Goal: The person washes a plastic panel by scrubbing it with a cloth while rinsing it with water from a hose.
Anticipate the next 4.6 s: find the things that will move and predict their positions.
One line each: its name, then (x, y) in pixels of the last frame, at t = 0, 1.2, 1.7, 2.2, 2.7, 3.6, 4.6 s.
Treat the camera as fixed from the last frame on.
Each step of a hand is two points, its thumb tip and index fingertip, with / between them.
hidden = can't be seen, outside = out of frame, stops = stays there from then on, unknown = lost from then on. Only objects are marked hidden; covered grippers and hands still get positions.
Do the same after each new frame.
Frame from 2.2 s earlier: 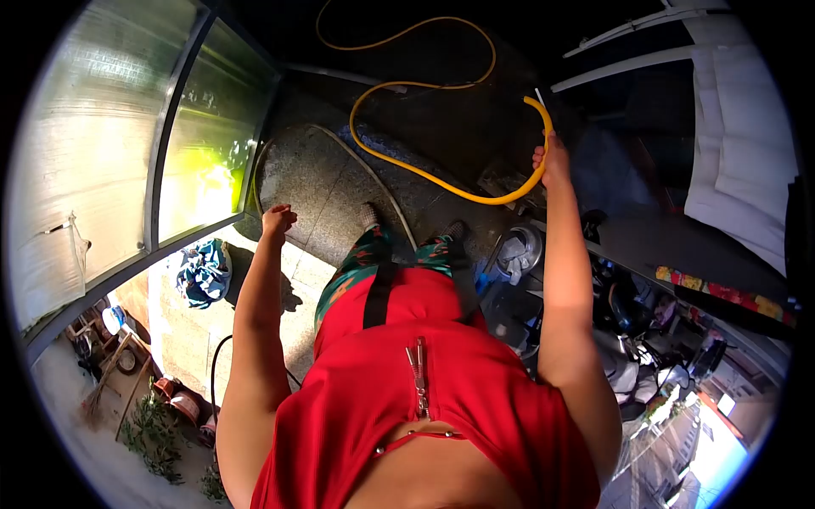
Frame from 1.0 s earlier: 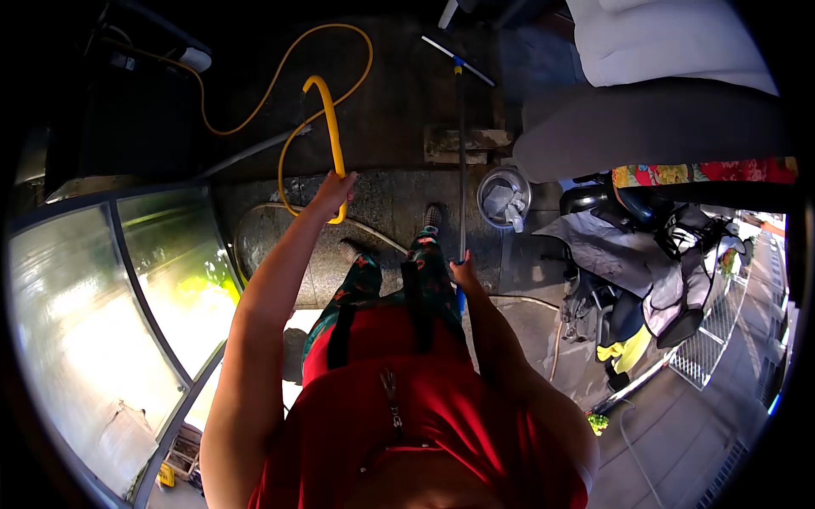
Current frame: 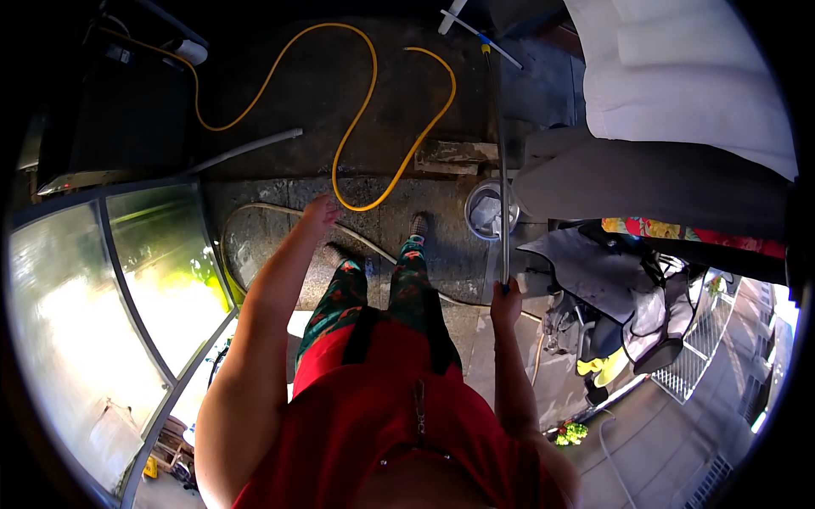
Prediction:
long-handled squeegee: (503, 178) (476, 188) (384, 99) (312, 14) outside (268, 15) (303, 116)
left hand: (329, 193)/(329, 196) (226, 292)/(229, 291) (182, 225)/(187, 229) (106, 193)/(110, 192) (81, 88)/(86, 88) unknown
right hand: (495, 283)/(507, 277) (476, 284)/(482, 284) (382, 163)/(384, 145) (291, 39)/(297, 39) (235, 8)/(248, 8) (213, 62)/(224, 62) (231, 244)/(256, 230)

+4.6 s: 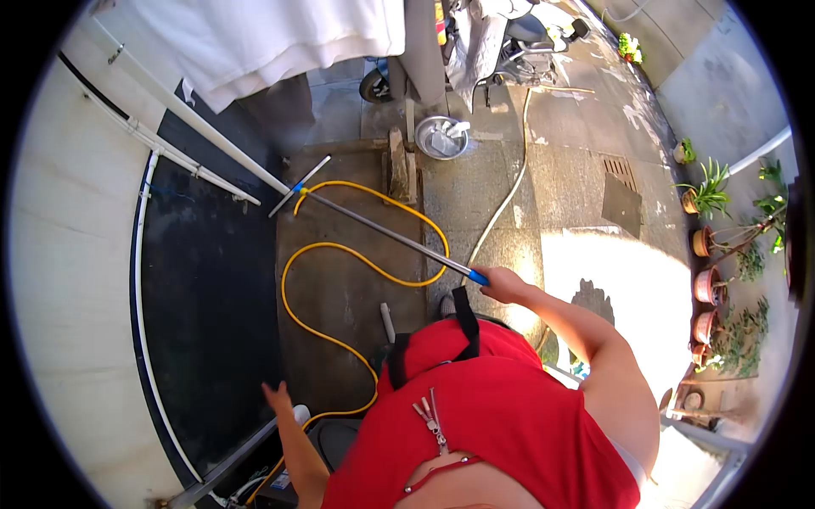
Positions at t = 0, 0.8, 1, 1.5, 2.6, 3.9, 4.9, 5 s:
long-handled squeegee: (388, 233) (480, 185) (503, 147) (521, 159) (567, 221) (571, 105) (535, 143) (528, 157)
translucent corrugated plastic door panel: (688, 471) (688, 471) (688, 471) (688, 471) (666, 441) (441, 422) outside outside
left hand: (282, 382)/(262, 380) (444, 232)/(437, 230) (458, 220)/(451, 218) (464, 238)/(457, 240) (681, 445)/(661, 459) (531, 188)/(517, 190) (503, 193)/(483, 210) (514, 196)/(492, 216)
right hand: (483, 289)/(471, 268) (570, 194)/(550, 188) (580, 150)/(560, 145) (582, 105)/(566, 107) (583, 142)/(572, 147) (601, 77)/(590, 73) (597, 80)/(584, 76) (591, 83)/(579, 80)

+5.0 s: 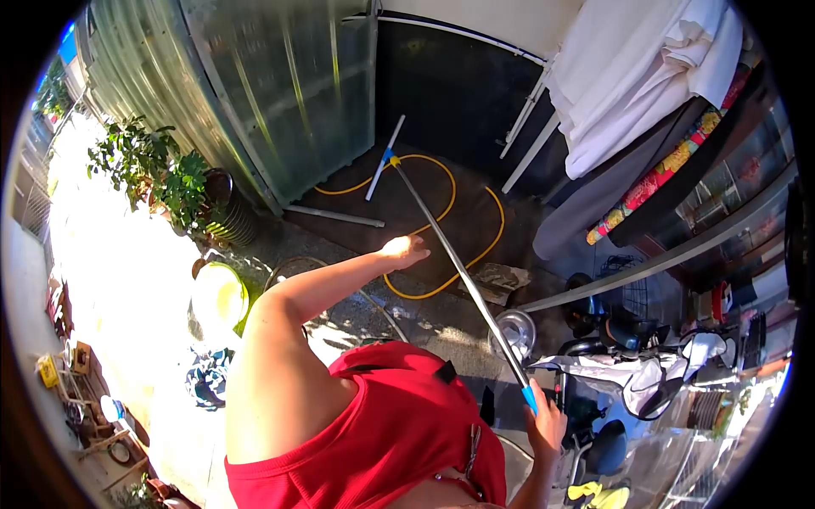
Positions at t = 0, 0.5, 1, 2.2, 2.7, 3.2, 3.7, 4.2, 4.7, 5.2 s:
long-handled squeegee: (461, 270) (372, 195) (391, 215) (385, 174) (440, 105) (450, 43) (438, 40) (443, 51) (354, 51) (354, 51)
translucent corrugated plastic door panel: (299, 89) (299, 89) (299, 89) (299, 89) (299, 89) (299, 89) (288, 5) outside outside outside
left hand: (429, 254)/(420, 239) (375, 259)/(368, 244) (347, 272)/(343, 271) (344, 229)/(344, 229) (360, 177)/(360, 181) (297, 112)/(287, 112) (291, 22)/(292, 9) (288, 21)/(293, 8) (298, 11)/outside (294, 13)/outside
right hand: (530, 412)/(537, 384) (463, 301)/(461, 276) (445, 299)/(449, 280) (438, 243)/(438, 223) (473, 107)/(471, 109) (472, 24)/(475, 27) (478, 29)/(482, 32) (466, 38)/(469, 40) (403, 43)/(399, 40) (320, 14)/(318, 17)

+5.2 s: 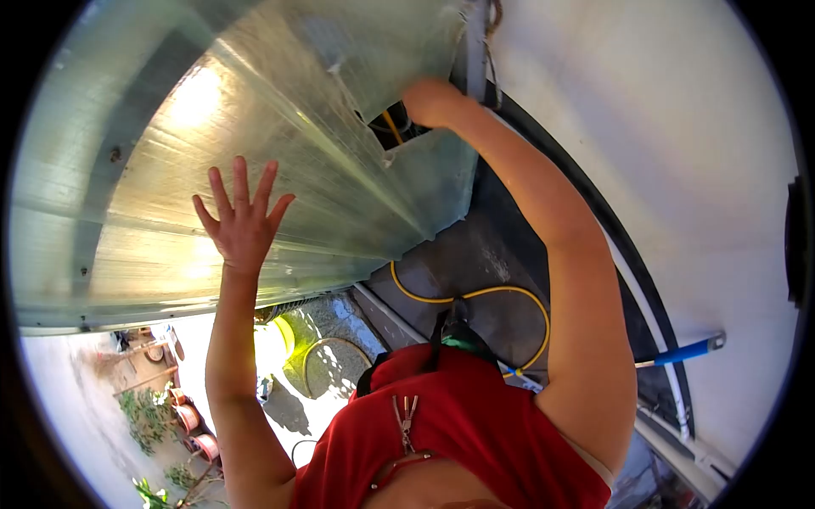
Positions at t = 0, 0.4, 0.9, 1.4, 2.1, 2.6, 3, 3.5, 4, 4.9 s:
translucent corrugated plastic door panel: (261, 159) (264, 143) (284, 154) (311, 183) (287, 183) outside stops
left hand: (291, 194)/(271, 159) (290, 193)/(274, 159) (292, 193)/(274, 161) (287, 192)/(273, 159) (261, 203)/(260, 178) (262, 344)/(256, 337) (323, 458)/(322, 459) (373, 504)/(381, 504) outside outside
right hand: (412, 113)/(410, 111) (359, 66)/(355, 55) (370, 82)/(369, 71) (368, 89)/(370, 77) (391, 111)/(396, 99) (309, 318)/(301, 303) (259, 413)/(256, 413) (265, 429)/(266, 424) (257, 463)/(257, 462) outside

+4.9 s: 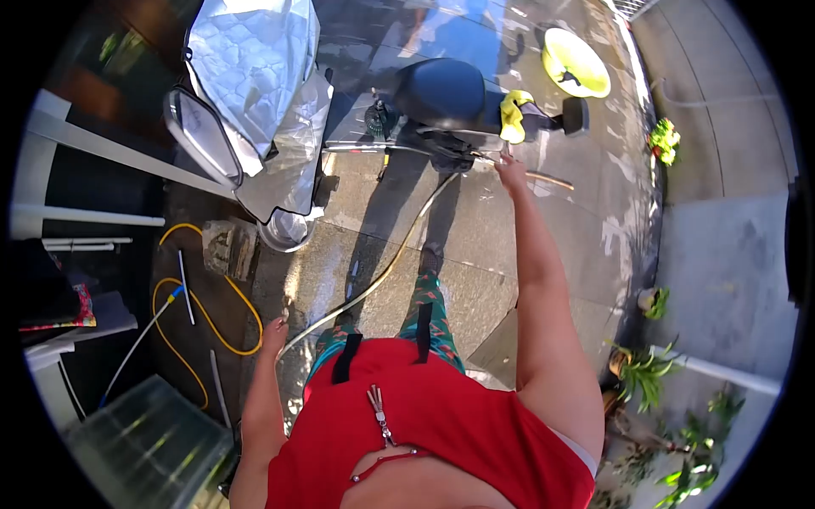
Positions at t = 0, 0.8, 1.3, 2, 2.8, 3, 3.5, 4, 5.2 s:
yellow garden hose: (216, 333) (216, 333) (216, 333) (216, 333) (194, 340) (176, 365) (181, 399) (150, 440) hidden
yellow cleaning cloth: (513, 115) (439, 173) (200, 403) (228, 405) (204, 363) (186, 380) (184, 441) (207, 492) hidden
left hand: (290, 322)/(283, 314) (334, 324)/(327, 316) (225, 395)/(207, 390) (231, 406)/(234, 405) (205, 352)/(201, 355) (188, 373)/(187, 375) (191, 434)/(188, 436) (210, 488)/(210, 486) unknown
right hand: (492, 164)/(500, 155) (438, 177)/(440, 171) (204, 383)/(200, 375) (226, 311)/(228, 300) (196, 339)/(200, 341) (170, 364)/(176, 363) (145, 335)/(146, 342) (100, 417)/(102, 417) unknown

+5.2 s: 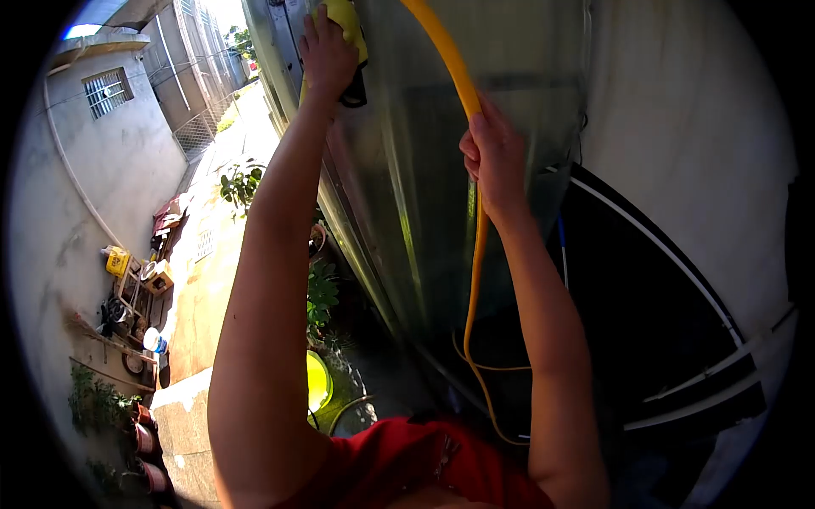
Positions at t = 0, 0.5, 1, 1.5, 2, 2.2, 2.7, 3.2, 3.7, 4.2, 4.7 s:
yellow garden hose: (481, 216) (473, 207) (499, 152) (490, 220) (520, 195) (520, 168) (503, 87) (517, 201) (540, 174) (554, 169) (557, 84)
yellow cleaning cloth: (346, 45) (380, 152) (347, 12) (386, 200) (381, 161) (354, 38) outside (412, 176) (382, 33) (435, 171) outside
left hand: (349, 41)/(333, 22) (383, 166)/(370, 146) outside (387, 210)/(382, 196) (353, 112)/(356, 128) (357, 9)/(334, 9) outside (426, 194)/(432, 181) outside (438, 186)/(444, 172) outside
right hand: (474, 115)/(466, 92) (472, 207)/(465, 187) (501, 153)/(495, 130) (495, 217)/(485, 200) (529, 193)/(511, 177) (526, 168)/(512, 146) (508, 87)/(500, 66) (522, 204)/(516, 185) (543, 173)/(540, 150) (557, 166)/(551, 147) (564, 28)/(559, 19)

